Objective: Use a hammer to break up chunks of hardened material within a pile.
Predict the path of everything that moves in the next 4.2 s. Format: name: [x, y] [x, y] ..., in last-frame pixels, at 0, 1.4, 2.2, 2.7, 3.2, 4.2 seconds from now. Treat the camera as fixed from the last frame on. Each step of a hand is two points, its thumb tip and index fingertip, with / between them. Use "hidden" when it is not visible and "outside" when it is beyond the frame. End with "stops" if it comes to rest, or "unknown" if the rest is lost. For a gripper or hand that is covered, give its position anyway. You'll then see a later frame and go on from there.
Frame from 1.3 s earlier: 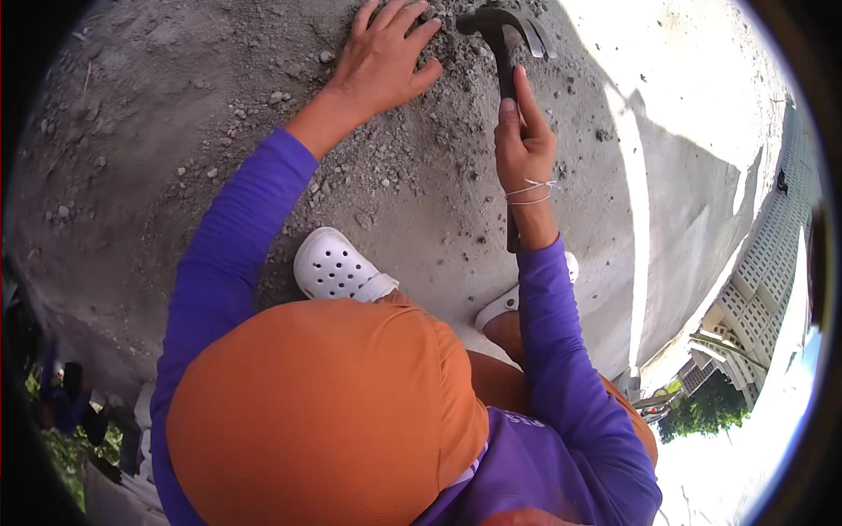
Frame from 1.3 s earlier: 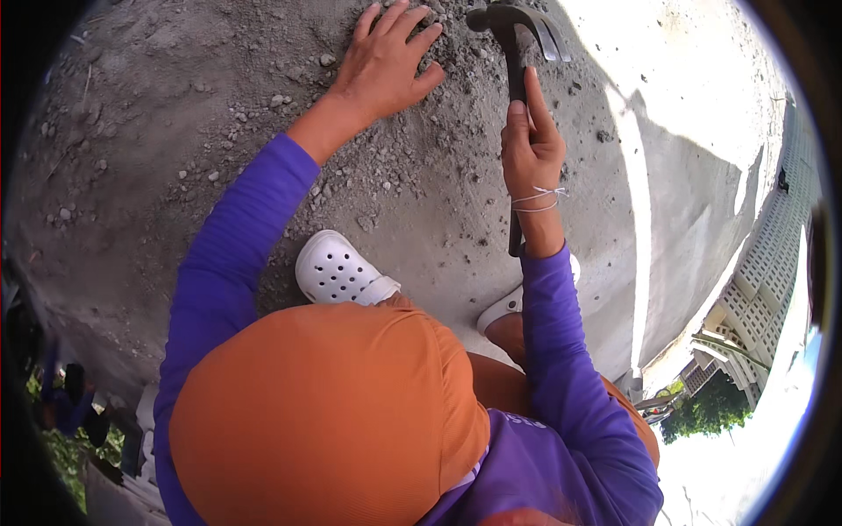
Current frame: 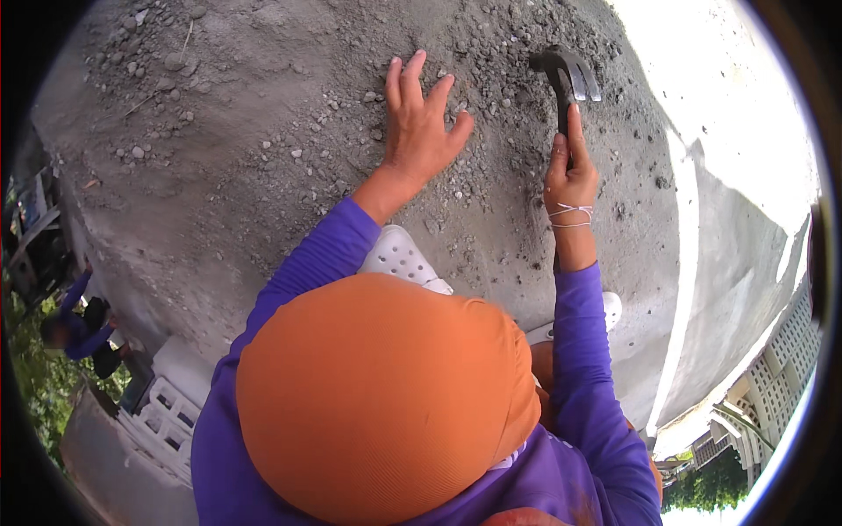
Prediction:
black claw hammer: [564, 112] [597, 130] [639, 139] [602, 131] [690, 145] [650, 142]
small whitish chunk: [141, 17] [149, 9] [537, 51] [561, 68] stops
left hand: [464, 112]/[454, 75] [169, 1]/[161, 13] [535, 80]/[537, 61] [513, 117]/[531, 80] [517, 119]/[537, 89] [551, 104]/[562, 81]
right hand: [564, 137]/[580, 105] [600, 155]/[606, 119] [637, 161]/[648, 122] [600, 161]/[623, 127] [650, 164]/[697, 135] [643, 173]/[674, 134]

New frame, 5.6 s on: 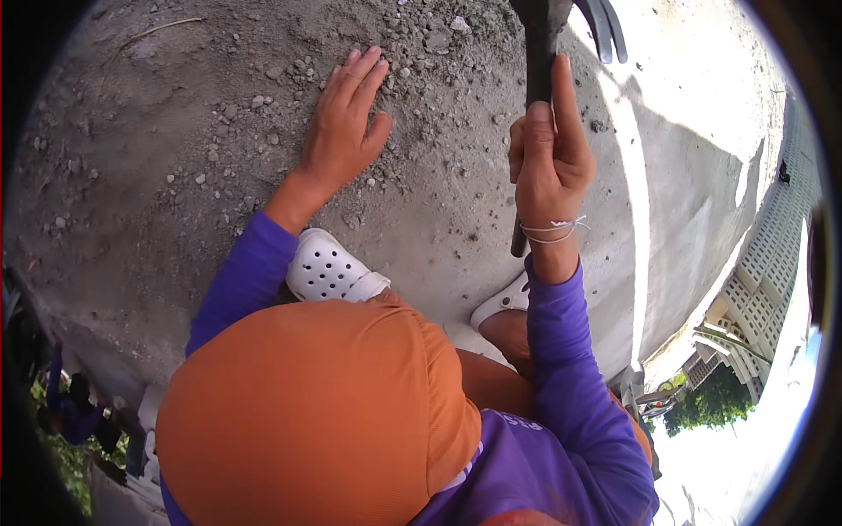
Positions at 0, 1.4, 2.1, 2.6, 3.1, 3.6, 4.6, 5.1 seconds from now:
black claw hammer: [538, 82] [503, 100] [472, 109] [458, 133] [526, 108] [602, 89] [473, 93] [471, 97]
left hand: [378, 109]/[384, 64] [467, 13]/[473, 13] [360, 63]/[388, 31] [328, 102]/[316, 42] [349, 103]/[343, 47] [347, 97]/[347, 51] [340, 96]/[342, 51] [359, 98]/[355, 54]
right hand: [531, 112]/[552, 65] [505, 121]/[514, 84] [462, 127]/[487, 84] [472, 168]/[463, 136] [495, 154]/[515, 112] [543, 139]/[618, 84] [481, 122]/[485, 75] [477, 122]/[474, 80]

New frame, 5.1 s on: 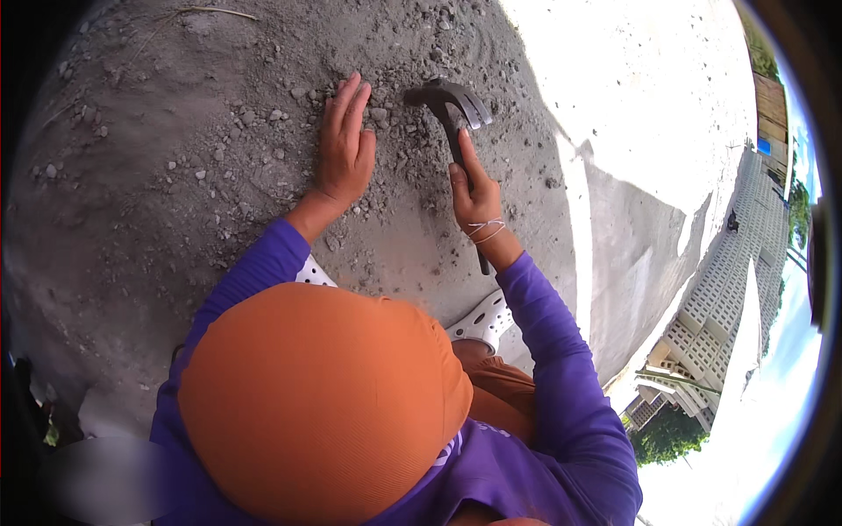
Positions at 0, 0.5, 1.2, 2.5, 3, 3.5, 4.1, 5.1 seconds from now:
black claw hammer: [455, 142] [516, 134] [582, 151] [527, 183] [569, 192] [475, 167] [546, 165] [577, 168]
left hand: [363, 126]/[369, 85] [381, 94]/[380, 37] [353, 109]/[357, 62] [354, 108]/[363, 64] [353, 109]/[362, 67] [404, 111]/[406, 69] [447, 115]/[456, 98] [333, 96]/[344, 62]
right hand: [456, 164]/[460, 128] [507, 164]/[532, 124] [537, 185]/[602, 151] [499, 214]/[535, 173] [520, 232]/[589, 195] [477, 192]/[487, 157] [546, 189]/[565, 158] [521, 190]/[580, 157]

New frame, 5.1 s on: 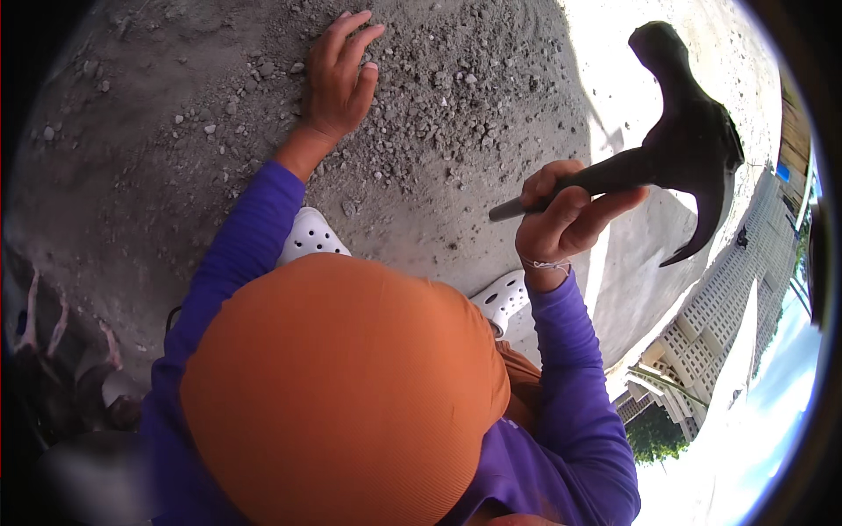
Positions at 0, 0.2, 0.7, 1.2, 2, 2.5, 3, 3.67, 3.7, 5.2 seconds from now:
black claw hammer: [618, 171] [482, 140] [571, 150] [611, 150] [549, 194] [612, 238] [564, 211] [562, 228] [570, 243] [534, 183]
left hand: [365, 59]/[380, 26] [367, 60]/[384, 28] [370, 56]/[389, 23] [365, 56]/[383, 26] [368, 57]/[383, 26] [365, 56]/[384, 27] [383, 65]/[396, 33] [386, 63]/[382, 28] stops
right hand: [558, 184]/[623, 161] [481, 168]/[489, 133] [534, 179]/[578, 158] [570, 185]/[619, 148] [526, 214]/[547, 191] [557, 218]/[559, 230] [538, 210]/[542, 204] [521, 234]/[532, 229] [520, 236]/[532, 231] [525, 195]/[530, 200]

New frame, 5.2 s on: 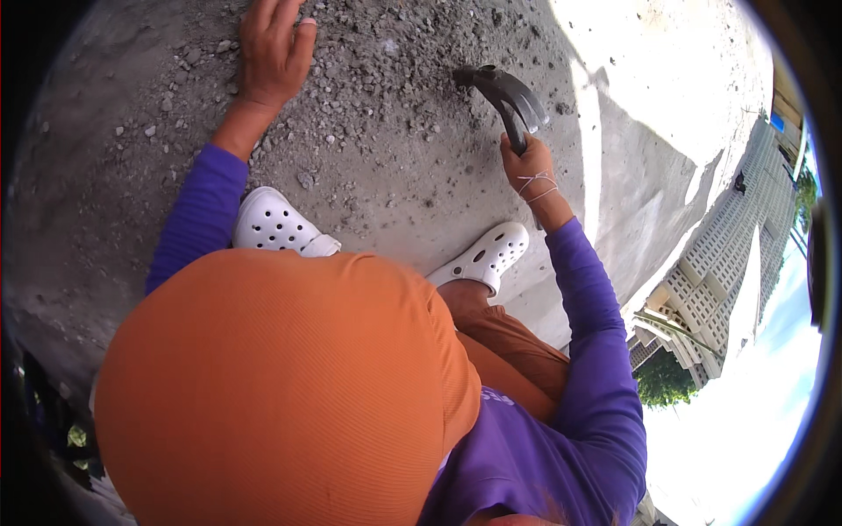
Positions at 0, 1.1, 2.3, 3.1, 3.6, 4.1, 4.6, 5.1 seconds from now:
black claw hammer: [513, 126] [649, 142] [541, 85] outside outside hidden outside outside
left hand: [309, 21]/outside [302, 17]/outside [326, 18]/outside [420, 80]/[430, 47] [311, 101]/[330, 65] unknown
right hand: [504, 140]/[512, 146] [587, 107]/[584, 141] [538, 97]/[547, 107] outside outside outside outside outside

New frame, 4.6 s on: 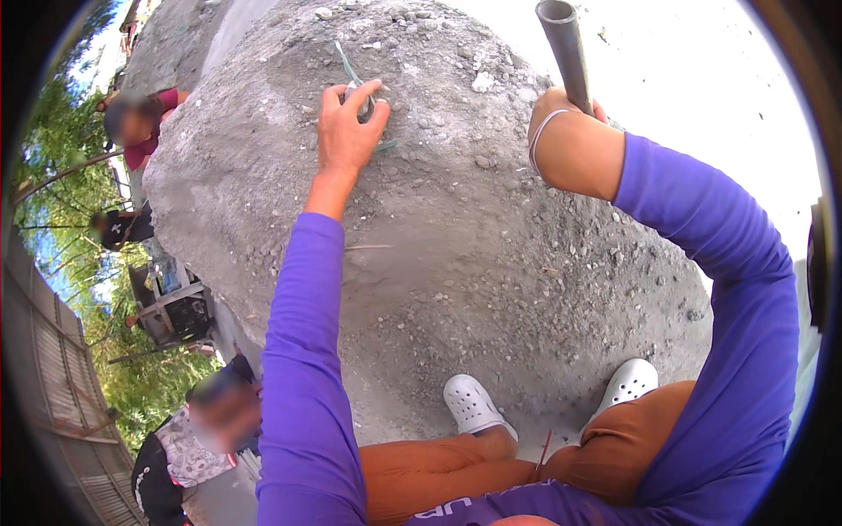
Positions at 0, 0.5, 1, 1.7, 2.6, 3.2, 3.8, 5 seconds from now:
black claw hammer: [576, 82] [581, 159] [594, 166] [620, 248] [623, 271] [599, 241] [601, 234] [614, 267]
large gray chunk: [359, 103] [492, 211] [552, 249] [551, 263] stops
green plastic strip: [357, 82] [505, 196] [565, 178] stops
left hand: [383, 105]/[377, 84] [444, 192]/[490, 172] [531, 245]/[536, 219] [505, 246]/[495, 207] [522, 284]/[515, 243] [524, 280]/[511, 237] [532, 280]/[516, 239] [516, 270]/[498, 235]
right hand: [589, 138]/[579, 135] [573, 142]/[576, 131] [616, 195]/[638, 180] [608, 283]/[629, 290] [607, 275]/[640, 291] [583, 246]/[614, 259] [591, 243]/[616, 257] [602, 278]/[625, 285]

